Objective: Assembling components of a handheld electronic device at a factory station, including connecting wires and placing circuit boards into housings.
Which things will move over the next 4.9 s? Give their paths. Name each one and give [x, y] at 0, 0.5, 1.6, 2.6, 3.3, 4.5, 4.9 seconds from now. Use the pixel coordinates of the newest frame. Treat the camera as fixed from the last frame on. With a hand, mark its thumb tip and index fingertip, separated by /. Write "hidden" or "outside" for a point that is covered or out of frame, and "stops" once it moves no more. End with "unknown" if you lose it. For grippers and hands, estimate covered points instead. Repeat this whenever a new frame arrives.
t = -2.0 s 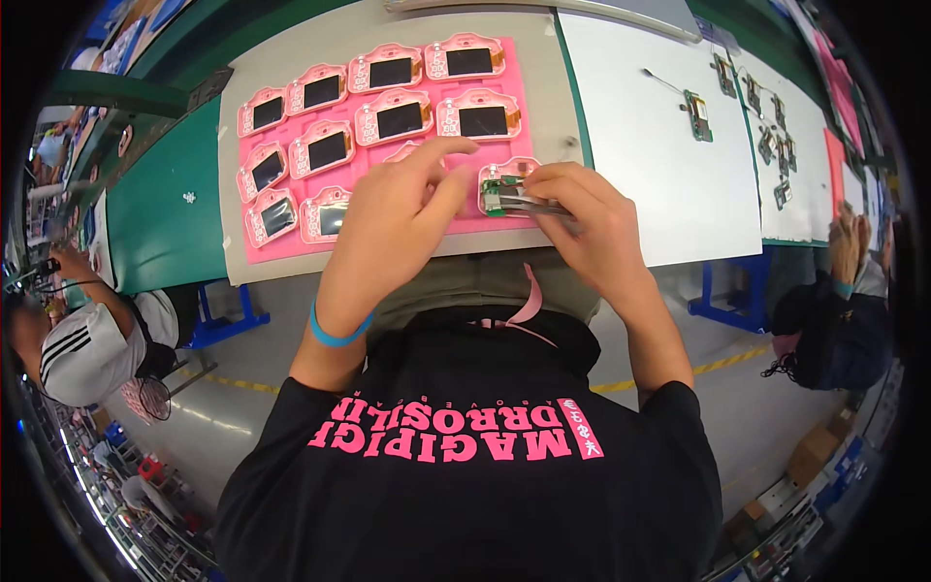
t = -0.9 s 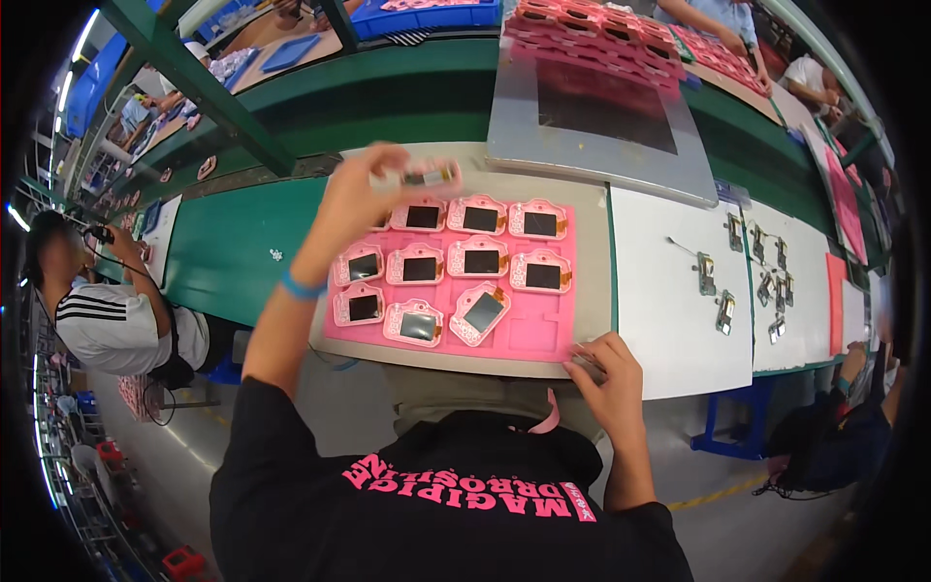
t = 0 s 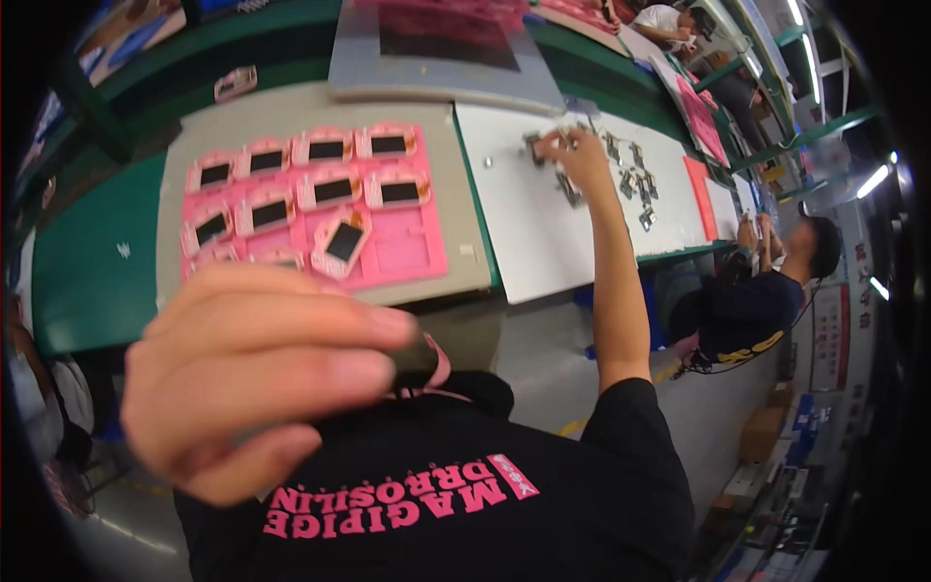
metal tweezers: [582, 182] [563, 166] hidden hidden hidden [506, 219] [539, 260]
green circuit board with battery: [538, 148] [514, 191] [490, 197] [486, 199] [489, 197] [430, 184] [427, 299]
green circuit board with battery: [569, 186] [528, 182] [530, 216] [520, 220] [519, 223] [526, 224] [526, 242]
left hand: [313, 445]/[343, 377] [502, 233]/[502, 194] [486, 214]/[480, 206] [478, 211]/[475, 205] [483, 209]/[479, 198] [418, 197]/[416, 171] [414, 306]/[418, 285]
right hand: [544, 148]/[551, 150] [543, 185]/[532, 175] [763, 274]/[793, 267] [769, 315]/[809, 312] [780, 305]/[816, 304] [523, 243]/[521, 207] [533, 285]/[540, 227]

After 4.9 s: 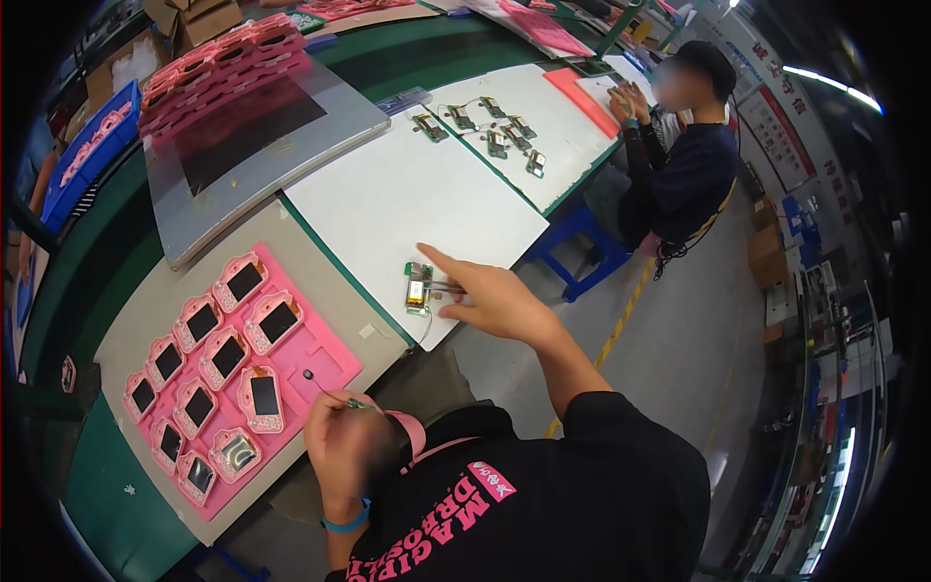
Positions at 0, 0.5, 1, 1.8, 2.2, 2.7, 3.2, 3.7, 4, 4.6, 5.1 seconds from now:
metal tweezers: [445, 287] [413, 334] [375, 390] [296, 392] [321, 375] [361, 329] [325, 390] [322, 416] [319, 416] [319, 421] [326, 418]
green circuit board with battery: [356, 406] [385, 444] [314, 465] [258, 427] [258, 429] [230, 408] [248, 382] [242, 384] [240, 387] [253, 420] [260, 422]
left hand: [354, 413]/[346, 391] [402, 449]/[400, 434] [356, 464]/[354, 466] [262, 436]/[266, 433] [270, 434]/[262, 424] [258, 408]/[242, 394] [275, 383]/[254, 376] [274, 391]/[254, 384] [273, 391]/[250, 383] [282, 429]/[275, 418] [293, 428]/[293, 419]
right hand: [454, 313]/[426, 256] [393, 435]/[392, 429] [380, 410]/[360, 411] [298, 406]/[291, 383] [315, 394]/[318, 395] [363, 326]/[328, 347] [328, 389]/[331, 425] [309, 406]/[325, 442] [307, 407]/[322, 443] [319, 424]/[332, 456] [332, 424]/[340, 447]

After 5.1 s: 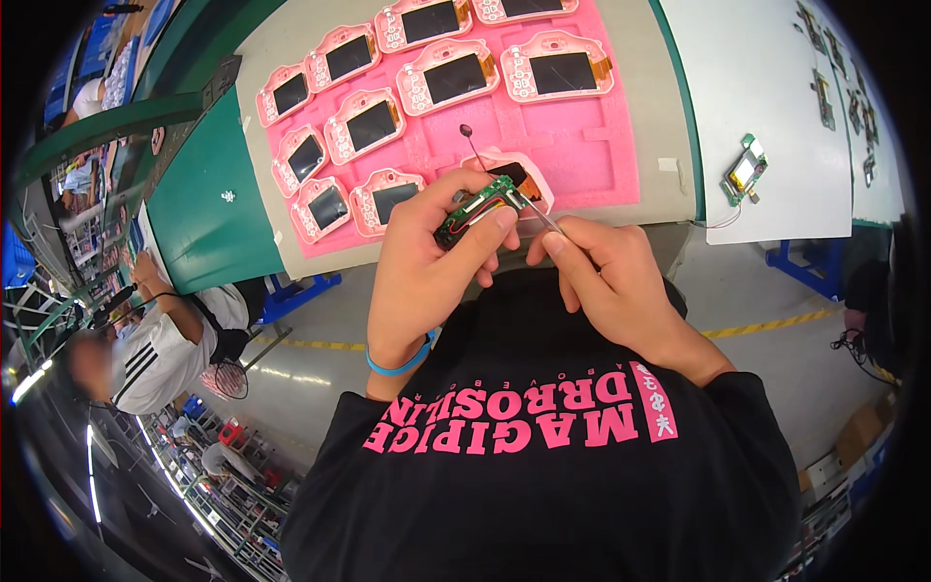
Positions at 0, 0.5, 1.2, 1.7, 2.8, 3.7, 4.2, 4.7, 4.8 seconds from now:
metal tweezers: [550, 224] [558, 231] [600, 206] [587, 183] [745, 201] [777, 185] [735, 221] [568, 285] [542, 288]
pink housing with screen: [512, 182] [512, 182] [512, 182] [554, 183] [303, 24] outside hidden hidden hidden
green circuit board with battery: [479, 210] [487, 208] [579, 206] [555, 187] [302, 20] outside hidden hidden hidden
green circuit board with battery: [745, 170] [745, 170] [745, 170] [745, 170] [745, 170] [719, 181] [681, 276] [463, 299] [450, 303]
left hand: [502, 215]/[507, 201] [518, 208]/[516, 202] [556, 200]/[570, 152] [535, 207]/[538, 136] [324, 57]/[299, 17] [613, 324]/[627, 300] [593, 310]/[610, 280] [499, 306]/[496, 260] [484, 304]/[469, 256]
right hand: [554, 238]/[540, 267] [559, 245]/[544, 278] [590, 214]/[584, 172] [590, 197]/[583, 164] [709, 187]/[711, 160] [737, 187]/[756, 162] [691, 272]/[682, 199] [544, 312]/[539, 278] [526, 316]/[524, 297]

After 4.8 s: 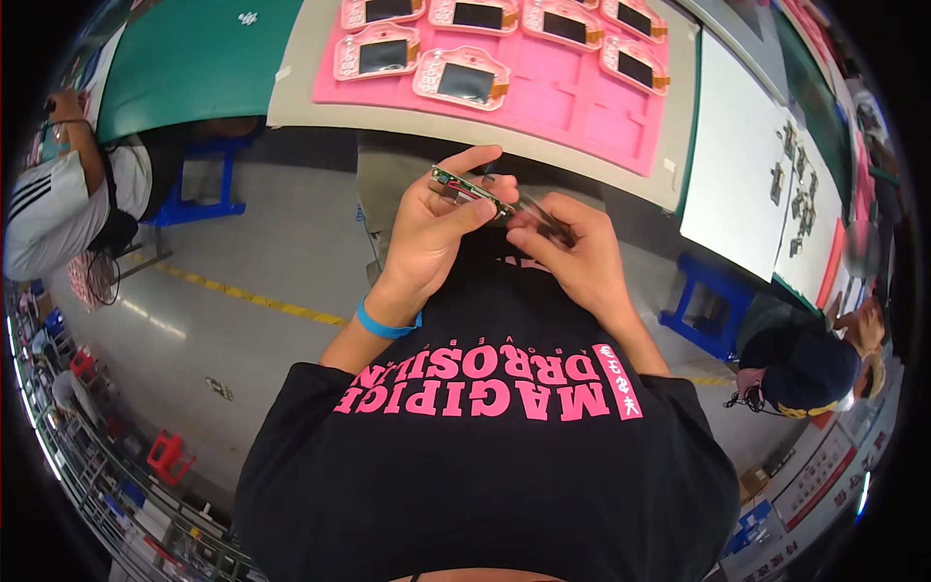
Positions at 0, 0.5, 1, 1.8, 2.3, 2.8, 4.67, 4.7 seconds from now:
metal tweezers: [544, 221] [521, 229] [526, 128] [495, 163] [488, 154] [485, 127] [511, 96] [511, 96]
green circuit board with battery: [471, 194] [434, 265] [471, 198] [473, 53] [468, 50] [466, 52] [490, 62] [489, 64]
left hand: [493, 214]/[492, 166] [433, 290]/[454, 263] [485, 230]/[490, 232] [479, 95]/[471, 52] [472, 90]/[461, 37] [453, 94]/[455, 79] [461, 56]/[485, 67] [458, 61]/[480, 68]
right hand: [519, 244]/[520, 227] [494, 249]/[503, 251] [517, 140]/[500, 143] [500, 148]/[478, 160] [491, 132]/[470, 147] [492, 144]/[484, 151] [497, 121]/[502, 87] [496, 123]/[501, 88]

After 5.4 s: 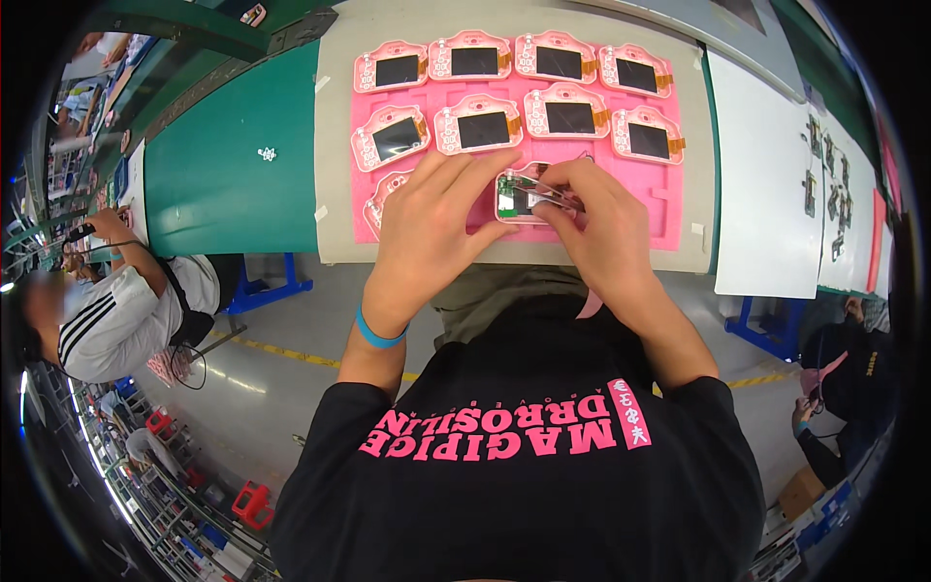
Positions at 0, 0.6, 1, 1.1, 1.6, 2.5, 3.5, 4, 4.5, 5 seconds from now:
metal tweezers: [544, 192] [718, 224] [813, 214] [813, 204] [762, 210] [522, 251] [475, 238] [462, 251] [450, 240] [458, 243]
green circuit board with battery: [525, 198] outside [200, 80] stops
pink housing with screen: [532, 195] outside [200, 80] stops
pink housing with screen: [387, 202] [387, 202] [418, 208] stops
green circuit board with battery: [809, 194] [809, 194] [806, 197] [803, 192] [574, 279] [375, 257] [395, 191] [388, 193] [375, 230] [393, 234]
left hand: [507, 225]/[515, 157] outside [398, 232]/[405, 188] [436, 304]/[447, 267] [577, 290]/[589, 264] [380, 244]/[399, 225] [426, 194]/[412, 173] [419, 198]/[405, 173] [399, 236]/[392, 203] [416, 242]/[416, 207]
right hand: [546, 220]/[548, 191] [695, 218]/[702, 214] [801, 206]/[804, 213] [794, 201]/[799, 207] [595, 310]/[591, 280] [506, 270]/[487, 252] [481, 245]/[468, 252] [453, 233]/[449, 251] [460, 250]/[459, 260] [473, 257]/[475, 260]

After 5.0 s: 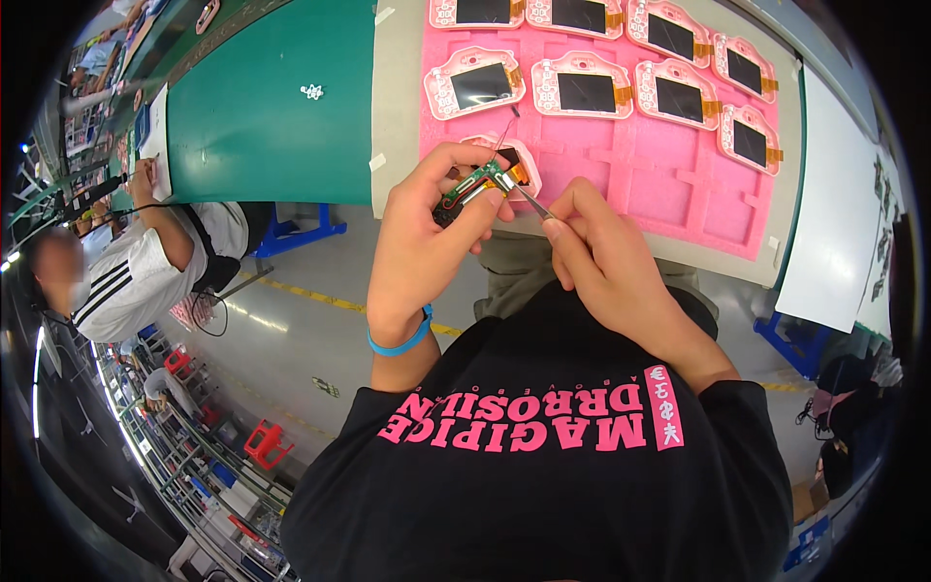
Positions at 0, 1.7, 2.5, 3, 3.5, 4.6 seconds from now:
metal tweezers: [540, 210] [544, 207] [545, 209] [603, 173] [558, 155] [578, 133]
pink housing with screen: [502, 169] [502, 169] [502, 169] [517, 168] [542, 165] [546, 154]
green circuit board with battery: [471, 192] [482, 190] [525, 213] [548, 177] [539, 158] [541, 147]
left hand: [494, 203]/[497, 163] [506, 201]/[508, 175] [510, 145]/[548, 136] [489, 175]/[512, 128] [527, 188]/[517, 121] [535, 184]/[516, 123]
right hand: [555, 228]/[557, 231] [564, 233]/[570, 230] [552, 221]/[533, 185] [555, 207]/[550, 158] [562, 176]/[554, 147] [559, 165]/[564, 140]

